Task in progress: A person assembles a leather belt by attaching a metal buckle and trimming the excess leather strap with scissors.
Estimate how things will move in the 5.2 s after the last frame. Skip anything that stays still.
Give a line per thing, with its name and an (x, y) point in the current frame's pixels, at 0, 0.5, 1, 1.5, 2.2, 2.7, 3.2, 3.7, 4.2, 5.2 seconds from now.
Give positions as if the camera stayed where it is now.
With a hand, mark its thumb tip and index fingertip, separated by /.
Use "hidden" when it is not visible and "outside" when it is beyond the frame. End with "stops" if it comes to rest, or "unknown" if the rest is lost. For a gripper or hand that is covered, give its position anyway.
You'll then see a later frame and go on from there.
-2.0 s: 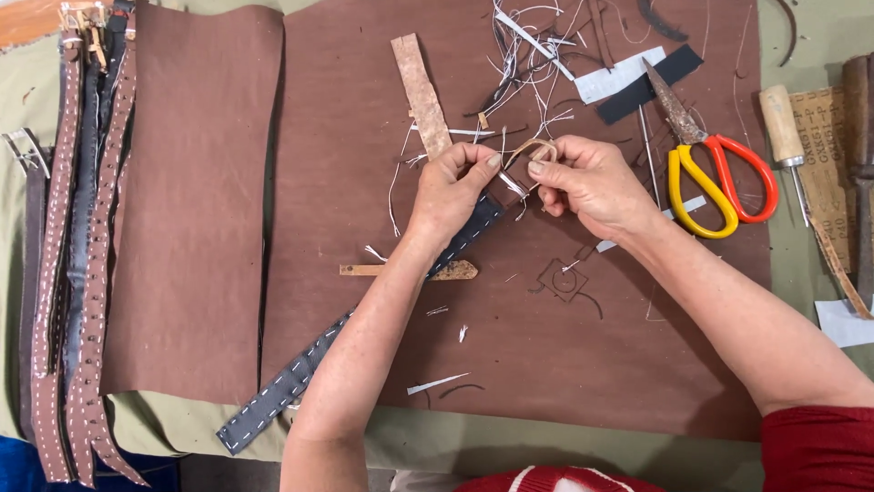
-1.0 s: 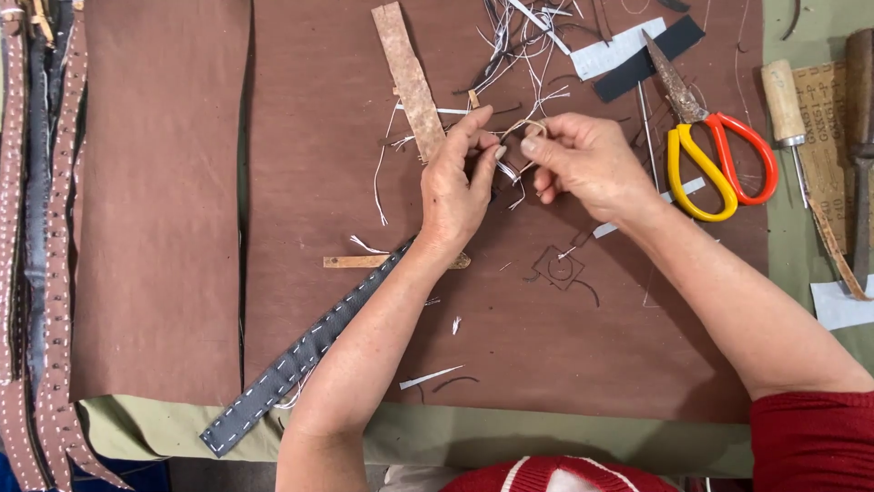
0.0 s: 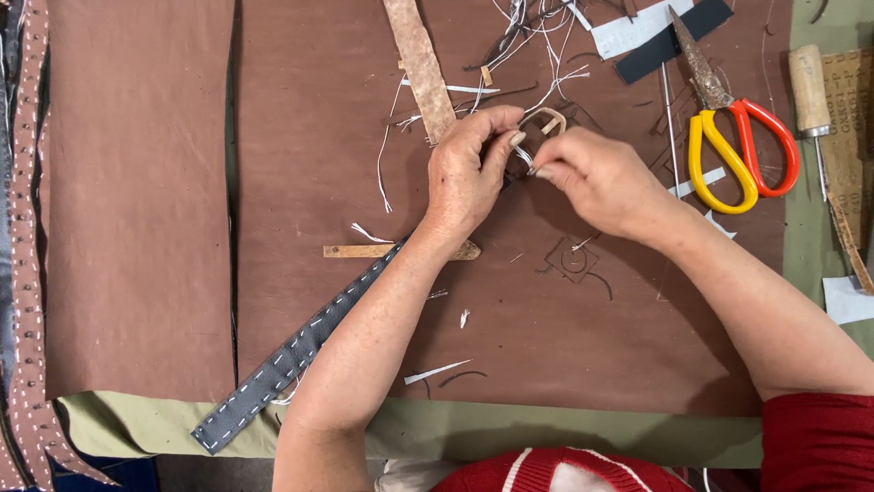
left hand: (521, 133)/(521, 113) (514, 129)/(516, 101) (505, 124)/(505, 92) (505, 123)/(519, 102) (515, 137)/(517, 127) (532, 143)/(533, 136) (538, 149)/(533, 140) (538, 157)/(527, 140) (544, 172)/(531, 147) (530, 151)/(534, 141)
right hand: (539, 172)/(536, 167) (551, 151)/(544, 152) (542, 154)/(535, 158) (538, 158)/(532, 165) (541, 148)/(536, 150) (541, 145)/(536, 148) (543, 143)/(538, 145) (542, 141)/(536, 141) (541, 138)/(537, 139) (548, 157)/(532, 135)

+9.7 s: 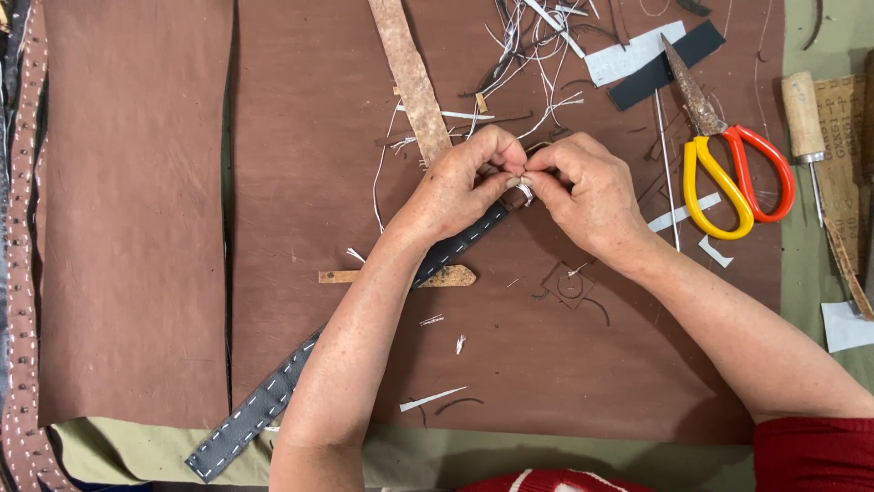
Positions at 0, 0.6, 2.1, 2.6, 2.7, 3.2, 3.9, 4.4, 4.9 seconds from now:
left hand: (520, 178)/(525, 165) (514, 181)/(531, 165) (507, 174)/(515, 173) (509, 175)/(513, 173) (510, 175)/(512, 170) (510, 178)/(512, 172) (509, 182)/(510, 175) (514, 172)/(521, 156) (506, 175)/(509, 169)

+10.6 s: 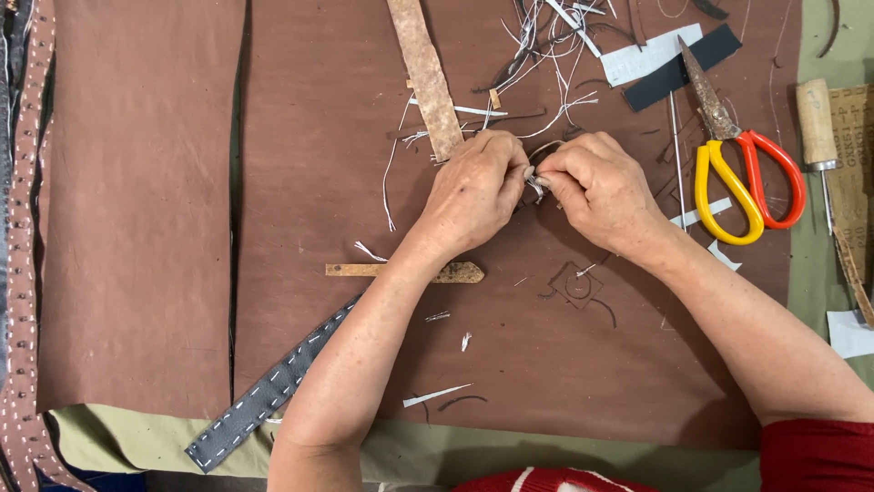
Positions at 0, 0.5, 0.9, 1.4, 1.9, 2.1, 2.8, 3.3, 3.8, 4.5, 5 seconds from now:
left hand: (523, 174)/(517, 171) (533, 173)/(528, 173) (527, 181)/(532, 169) (527, 173)/(529, 166) (529, 180)/(528, 166) (519, 172)/(522, 169) (517, 172)/(510, 173) (521, 172)/(520, 167) (526, 164)/(538, 159) (529, 170)/(536, 155) (527, 166)/(529, 161)
right hand: (542, 171)/(542, 171) (539, 171)/(541, 172) (544, 172)/(538, 174) (543, 172)/(538, 169) (542, 174)/(540, 169) (542, 173)/(540, 168) (544, 174)/(546, 170) (544, 172)/(543, 168) (545, 169)/(547, 166) (549, 163)/(550, 163) (563, 162)/(552, 159)

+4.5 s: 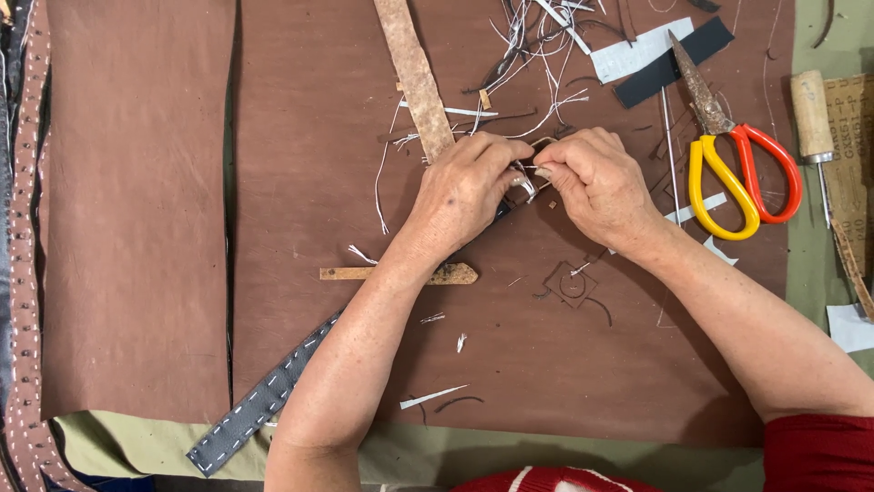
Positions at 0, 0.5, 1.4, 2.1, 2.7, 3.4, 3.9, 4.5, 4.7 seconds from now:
left hand: (519, 171)/(526, 156) (518, 166)/(519, 161) (503, 150)/(498, 149) (513, 155)/(518, 151) (532, 173)/(539, 170) (532, 173)/(529, 163) (546, 192)/(532, 169) (534, 180)/(534, 173) (534, 174)/(531, 166)
right hand: (540, 163)/(541, 163) (554, 162)/(543, 159) (535, 208)/(543, 207) (536, 202)/(539, 206) (556, 187)/(540, 191) (541, 168)/(539, 166) (541, 163)/(542, 164) (552, 166)/(545, 160) (536, 193)/(538, 167)

